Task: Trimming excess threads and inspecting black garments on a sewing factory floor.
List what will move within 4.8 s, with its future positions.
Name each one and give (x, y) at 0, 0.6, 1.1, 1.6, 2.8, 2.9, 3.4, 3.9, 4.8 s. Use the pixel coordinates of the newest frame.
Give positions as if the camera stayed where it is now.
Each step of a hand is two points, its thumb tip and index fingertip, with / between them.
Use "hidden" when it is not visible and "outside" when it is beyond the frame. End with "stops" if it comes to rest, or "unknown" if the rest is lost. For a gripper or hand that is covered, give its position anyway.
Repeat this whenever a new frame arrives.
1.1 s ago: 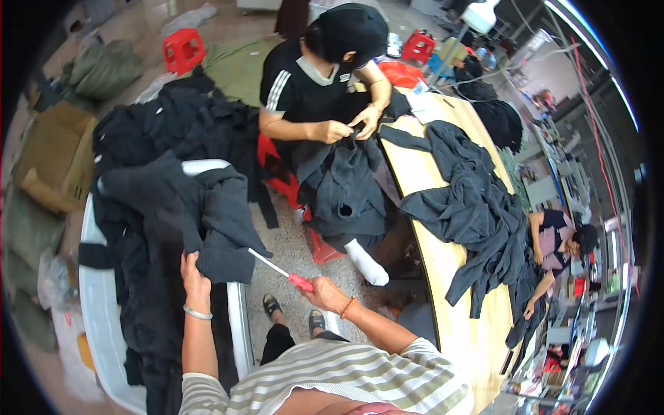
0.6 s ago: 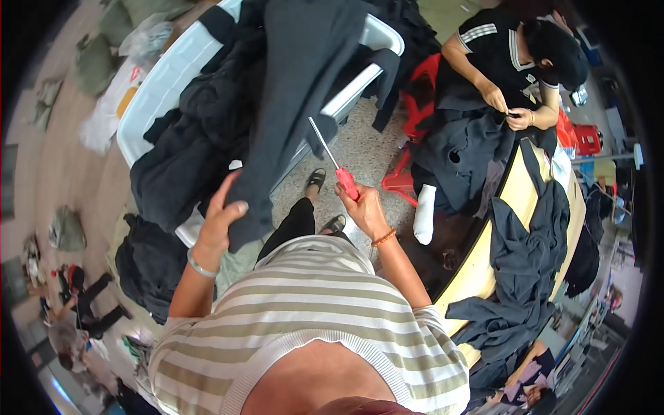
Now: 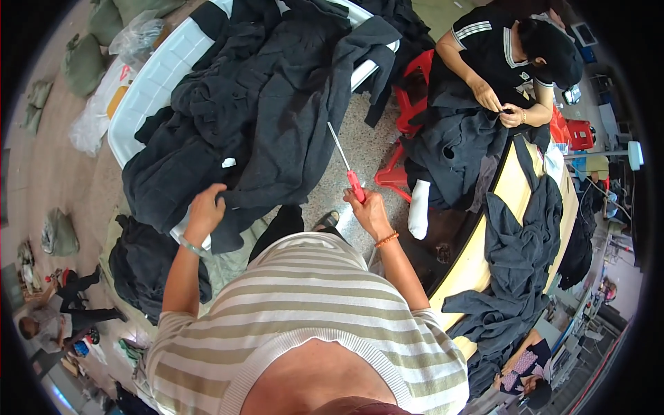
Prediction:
red-handled metal tool: (350, 173) (362, 164) (383, 138) (354, 136) (339, 101) (360, 94) (384, 99) (365, 93) (329, 78)
black buttoned jacket: (285, 145) (321, 118) (350, 79) (277, 92) (265, 117) (290, 124) (312, 142) (315, 146) (298, 152)
left hand: (221, 200)/(223, 186) (346, 103)/(333, 75) (320, 54)/(343, 45) (167, 18)/outside (233, 46)/(232, 35) (271, 79)/(273, 62) (294, 116)/(295, 93) (320, 135)/(325, 117) (308, 102)/(321, 84)
right hand: (349, 195)/(350, 199) (358, 185)/(364, 190) (369, 160)/(376, 161) (330, 140)/(340, 123) (331, 147)/(338, 127) (341, 138)/(352, 123) (360, 132)/(371, 125) (345, 123)/(359, 130) (313, 128)/(340, 110)

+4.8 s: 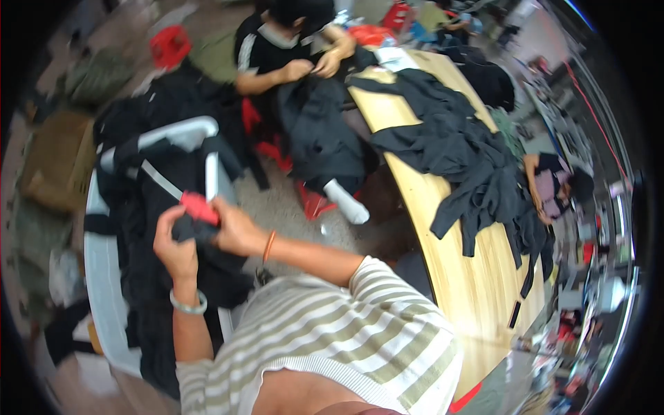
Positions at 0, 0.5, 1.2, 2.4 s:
red-handled metal tool: (187, 199) (212, 187) (203, 218) (250, 239)
black buttoned jacket: (213, 259) (172, 249) (175, 261) (205, 253)
left hand: (188, 227)/(182, 209) (99, 245)/(88, 221) (128, 266)/(124, 255) (190, 265)/(191, 265)
right hand: (209, 237)/(212, 210) (234, 211)/(235, 197) (219, 242)/(226, 227) (269, 244)/(268, 235)

